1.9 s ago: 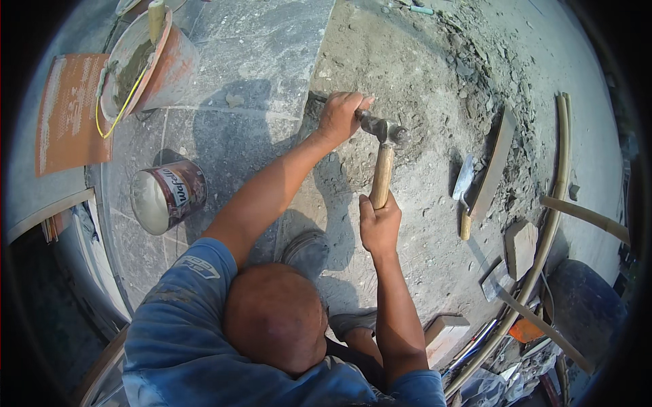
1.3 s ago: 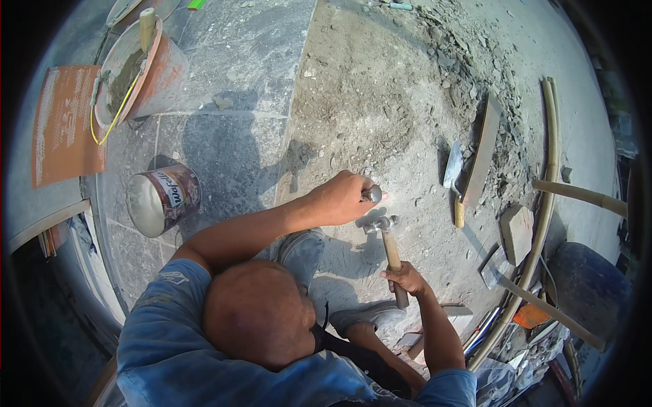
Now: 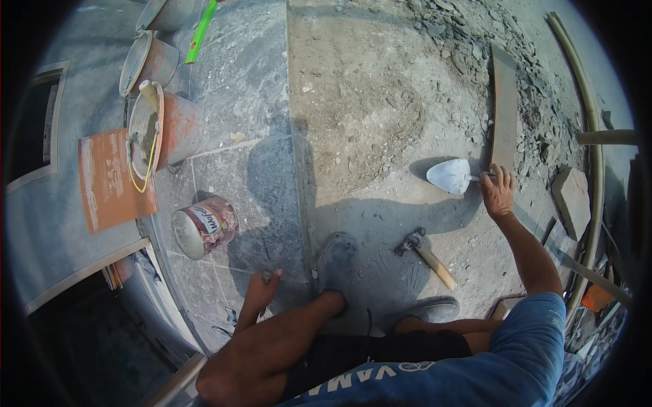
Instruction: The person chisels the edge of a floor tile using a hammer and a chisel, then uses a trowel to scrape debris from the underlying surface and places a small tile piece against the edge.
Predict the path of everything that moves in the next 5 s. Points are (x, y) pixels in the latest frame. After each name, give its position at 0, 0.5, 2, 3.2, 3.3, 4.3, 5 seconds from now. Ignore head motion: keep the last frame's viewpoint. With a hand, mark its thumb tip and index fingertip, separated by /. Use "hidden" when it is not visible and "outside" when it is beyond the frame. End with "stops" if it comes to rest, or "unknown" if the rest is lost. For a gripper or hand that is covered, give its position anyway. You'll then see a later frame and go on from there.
ball-peen hammer with wooden handle: (430, 257) (430, 257) (430, 257) (430, 257) (430, 257) (418, 248) (410, 269)
steel chisel: (267, 277) (267, 281) (264, 273) hidden hidden (323, 214) (365, 171)
pointed trowel with wooden handle: (464, 177) (337, 150) (432, 108) (442, 134) (463, 131) (480, 194) (480, 194)
left hand: (279, 272)/(271, 287) (280, 274)/(272, 290) (276, 267)/(271, 281) (292, 243)/(283, 239) (291, 241)/(282, 239) (349, 222)/(324, 212) (384, 180)/(367, 174)
right hand: (483, 182)/(486, 172) (345, 153)/(351, 162) (442, 111)/(453, 124) (441, 148)/(448, 147) (455, 141)/(462, 143) (411, 262)/(425, 245) (398, 276)/(400, 274)

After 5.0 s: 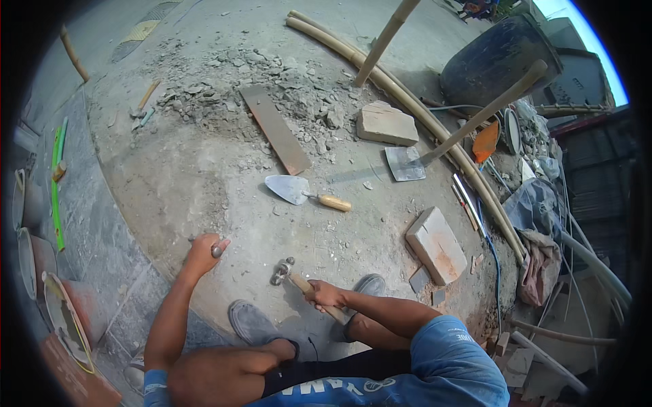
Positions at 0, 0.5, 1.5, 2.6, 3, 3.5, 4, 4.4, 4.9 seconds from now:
ball-peen hammer with wooden handle: (304, 286) (282, 226) (331, 259) (270, 190) (228, 229) (232, 248) (232, 255) (310, 280) (317, 284)
steel chisel: (211, 248) (211, 236) (200, 226) (194, 229) stops
left hand: (228, 244)/(214, 249) (233, 226)/(220, 236) (216, 209)/(207, 224) (208, 209)/(201, 223) (212, 212)/(203, 225) (212, 211)/(204, 224) (208, 211)/(201, 222) (207, 211)/(201, 226) (209, 215)/(202, 229)
right hand: (304, 299)/(305, 297) (281, 244)/(283, 229) (298, 227)/(288, 225) (245, 196)/(258, 209) (242, 253)/(252, 256) (243, 264)/(253, 268) (246, 267)/(256, 270) (272, 234)/(280, 252) (277, 242)/(277, 251)

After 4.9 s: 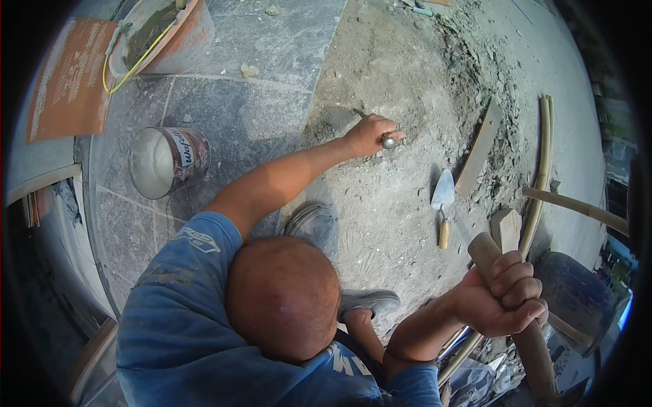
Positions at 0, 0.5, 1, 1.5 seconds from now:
ball-peen hammer with wooden handle: (527, 336) (462, 277) (390, 209) (376, 209)
steel chisel: (374, 128) (372, 133) (371, 139) (364, 144)
left hand: (403, 137)/(384, 135) (401, 147)/(383, 143) (392, 157)/(378, 152) (381, 167)/(373, 161)
right hand: (525, 290)/(507, 284) (415, 222)/(418, 229) (371, 217)/(372, 225) (365, 226)/(368, 232)

